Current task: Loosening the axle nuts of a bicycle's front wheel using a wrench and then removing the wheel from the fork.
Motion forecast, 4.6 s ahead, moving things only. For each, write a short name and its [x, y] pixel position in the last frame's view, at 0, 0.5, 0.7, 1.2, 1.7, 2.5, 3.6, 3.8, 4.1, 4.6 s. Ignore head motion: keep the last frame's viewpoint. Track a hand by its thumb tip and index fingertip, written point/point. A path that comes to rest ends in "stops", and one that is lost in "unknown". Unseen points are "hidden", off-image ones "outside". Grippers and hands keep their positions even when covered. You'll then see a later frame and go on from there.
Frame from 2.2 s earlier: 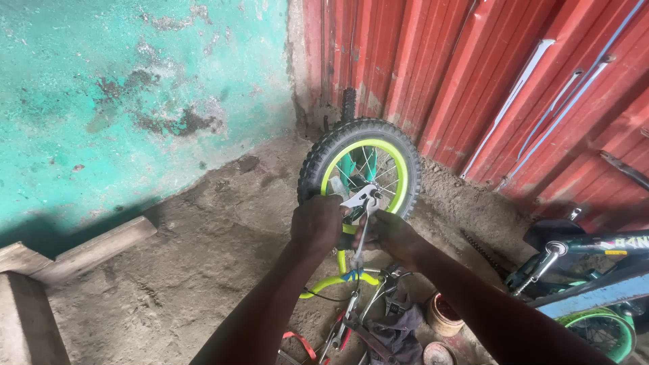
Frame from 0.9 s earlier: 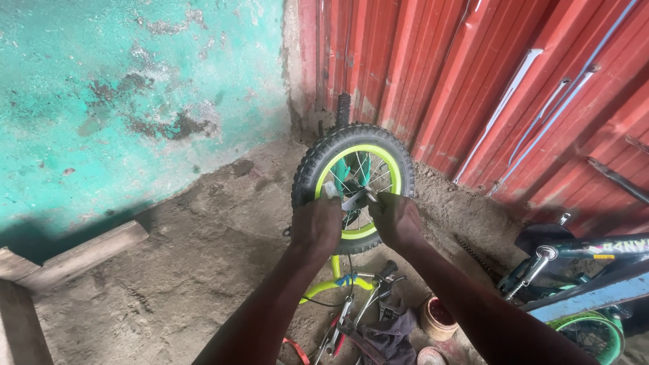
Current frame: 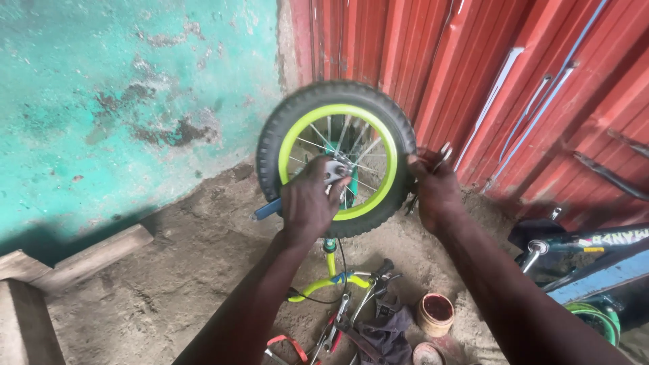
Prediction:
small bicycle wheel with lime rim and black tire: [337, 159] [264, 149] [281, 157] [297, 160] [294, 165] [302, 159] [315, 163] [329, 169] [325, 169] [330, 161]
silver open-ended spanner: [430, 174] [357, 167] [348, 176] [345, 175] [348, 178] [349, 178] [353, 202] [357, 205] hidden hidden
left hand: [352, 180]/[331, 163] [245, 135]/[281, 142] [245, 136]/[281, 142] [245, 186]/[271, 185] [238, 207]/[264, 204] [246, 224]/[271, 218] [278, 155]/[317, 172] [286, 161]/[315, 180] [278, 163]/[309, 180] [275, 162]/[305, 180]
right hand: [407, 157]/[411, 151] [363, 152]/[351, 175] [357, 165]/[338, 186] [347, 173]/[336, 191] [348, 174]/[335, 192] [350, 167]/[337, 186] [349, 167]/[335, 195] [351, 174]/[347, 183] [352, 182]/[352, 185] [352, 170]/[344, 184]

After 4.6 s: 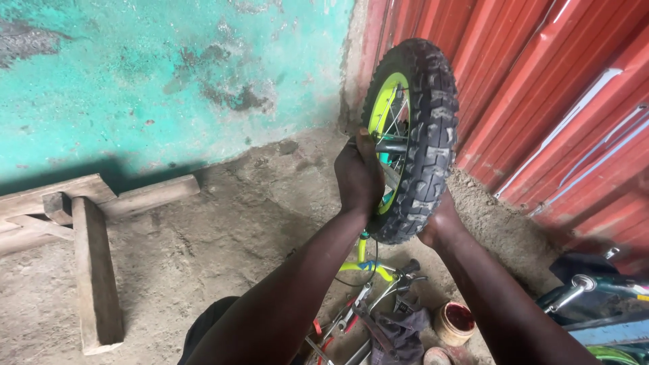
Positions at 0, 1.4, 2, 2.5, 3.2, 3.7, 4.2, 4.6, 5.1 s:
small bicycle wheel with lime rim and black tire: [408, 143] [414, 118] [398, 125] [407, 128] [401, 122] stops
silver open-ended spanner: hidden [522, 142] [417, 173] [435, 174] [424, 177] [435, 169] [438, 168] [435, 174] [431, 188]
left hand: [363, 133]/[380, 156] [397, 150]/[396, 146] [401, 161]/[400, 155] [411, 165]/[402, 155] [403, 161]/[396, 150] stops
right hand: [428, 155]/[409, 169] [484, 139]/[489, 136] [408, 165]/[427, 155] [432, 155]/[420, 167] [413, 162]/[419, 167] [414, 160]/[421, 159] [427, 150]/[412, 170] [423, 146]/[411, 169] [428, 150]/[412, 170]

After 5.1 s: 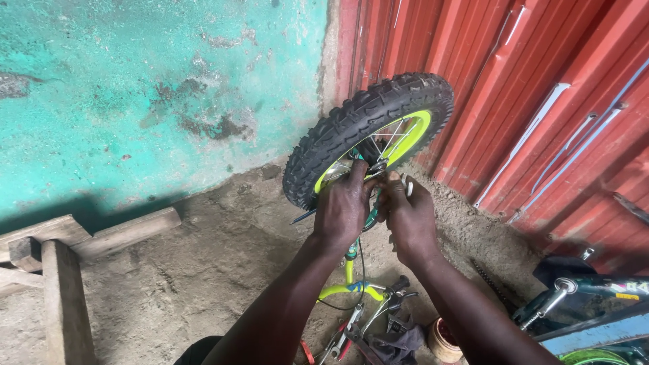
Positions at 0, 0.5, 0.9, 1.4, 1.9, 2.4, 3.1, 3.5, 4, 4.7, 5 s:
small bicycle wheel with lime rim and black tire: [368, 145] [368, 146] [366, 144] [367, 146] [369, 146] [373, 150] [372, 150] [373, 150] [372, 151] [375, 153] [379, 158]
silver open-ended spanner: [402, 210] [397, 216] [401, 216] [397, 220] [398, 192] [405, 190] [400, 191] [399, 191] [400, 195] [396, 197] [396, 202]
left hand: [376, 182]/[366, 169] [375, 183]/[367, 171] [374, 181]/[364, 169] [375, 183]/[367, 169] [374, 184]/[367, 172] [379, 186]/[370, 174] [375, 187]/[370, 174] [374, 186]/[371, 173] [375, 187]/[369, 174] [375, 189]/[370, 175] [378, 195]/[377, 180]
right hand: [395, 172]/[381, 193] [392, 175]/[379, 190] [394, 173]/[380, 189] [391, 176]/[379, 187] [380, 188]/[396, 178] [400, 177]/[385, 187] [383, 183]/[394, 182] [379, 186]/[395, 183] [383, 182]/[386, 186] [383, 189]/[393, 187] [390, 194]/[391, 196]

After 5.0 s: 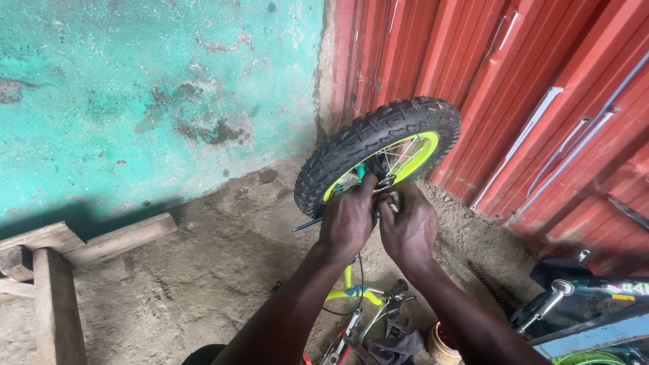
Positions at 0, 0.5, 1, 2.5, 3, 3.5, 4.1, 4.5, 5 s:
small bicycle wheel with lime rim and black tire: [377, 161] [361, 161] [379, 181] [364, 178] [366, 169] [380, 168] [362, 169] [352, 162] [364, 175]
flat wrench with blue handle: [344, 205] [328, 205] [331, 212] [352, 215] [345, 210] [341, 205] [334, 207] [326, 217] [346, 215]
silver open-ended spanner: [394, 205] [435, 189] [423, 198] [396, 214] [385, 215] [375, 213] [379, 220] [506, 167] [451, 170]
left hand: [376, 198]/[375, 184] [367, 197]/[357, 182] [370, 219]/[371, 201] [366, 202]/[369, 198] [376, 180]/[363, 191] [379, 187]/[366, 188] [386, 182]/[365, 181] [325, 156]/[327, 183] [322, 161]/[341, 189]
right hand: [388, 197]/[389, 199] [418, 193]/[419, 199] [402, 204]/[397, 208] [377, 199]/[387, 197] [377, 204]/[369, 217] [375, 202]/[357, 228] [364, 209]/[361, 222] [494, 139]/[461, 163] [426, 159]/[412, 182]

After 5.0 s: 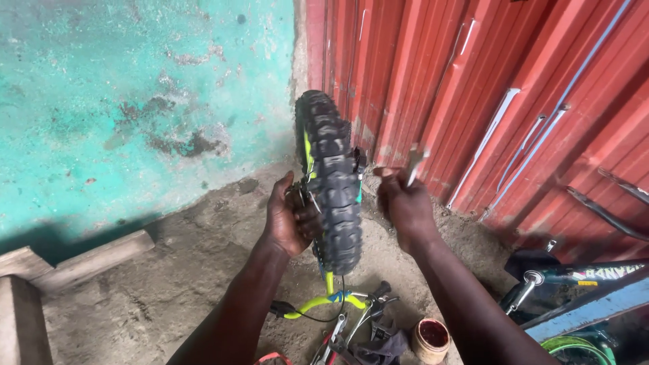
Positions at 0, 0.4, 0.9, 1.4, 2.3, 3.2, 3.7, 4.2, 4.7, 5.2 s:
small bicycle wheel with lime rim and black tire: [330, 182] [344, 187] [346, 184] [335, 180] [340, 225] [321, 178] [320, 167] [323, 172] stops
flat wrench with blue handle: [314, 223] [318, 232] [312, 230] [328, 224] [327, 272] [315, 226] [310, 223] [309, 227] stops
silver open-ended spanner: [412, 174] [382, 180] [388, 177] [395, 174] [353, 208] [362, 216] [366, 191] [365, 197] [361, 196] [356, 208]
left hand: [287, 171]/[308, 198] [300, 171]/[317, 202] [287, 169]/[318, 201] [336, 199]/[342, 190] [341, 230]/[345, 229] [336, 208]/[329, 197] [332, 204]/[328, 190] [335, 206]/[329, 191] [334, 206]/[327, 194] [333, 207]/[327, 197]
right hand: [389, 165]/[376, 188] [360, 183]/[354, 185] [364, 190]/[359, 188] [371, 172]/[374, 174] [345, 215]/[344, 210] [357, 193]/[346, 215] [341, 195]/[360, 187] [345, 195]/[355, 206] [348, 191]/[355, 207] [349, 209]/[355, 205]

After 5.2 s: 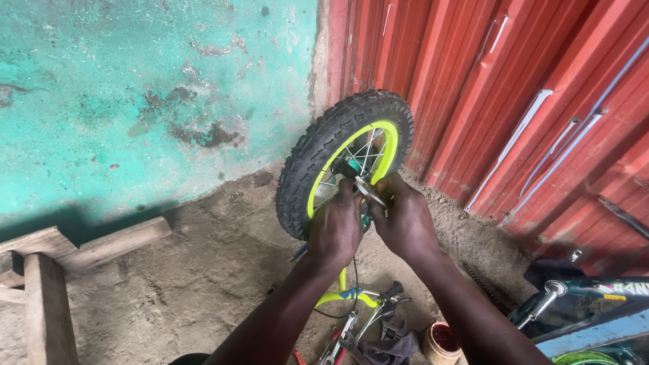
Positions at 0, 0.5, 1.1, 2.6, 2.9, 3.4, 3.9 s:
small bicycle wheel with lime rim and black tire: [346, 166] [346, 166] [347, 166] [341, 165] [344, 173] [356, 188] [357, 195]
flat wrench with blue handle: [328, 221] [329, 219] [329, 219] [325, 216] [318, 211] [321, 215] [317, 220]
silver open-ended spanner: [379, 201] [387, 192] [386, 192] [391, 188] [411, 200] [413, 204] [411, 209]
right hand: [372, 202]/[378, 199] [379, 187]/[373, 211] [379, 185]/[371, 208] [385, 192]/[379, 187] [393, 200]/[385, 199] [395, 204]/[382, 202] [396, 209]/[381, 203]

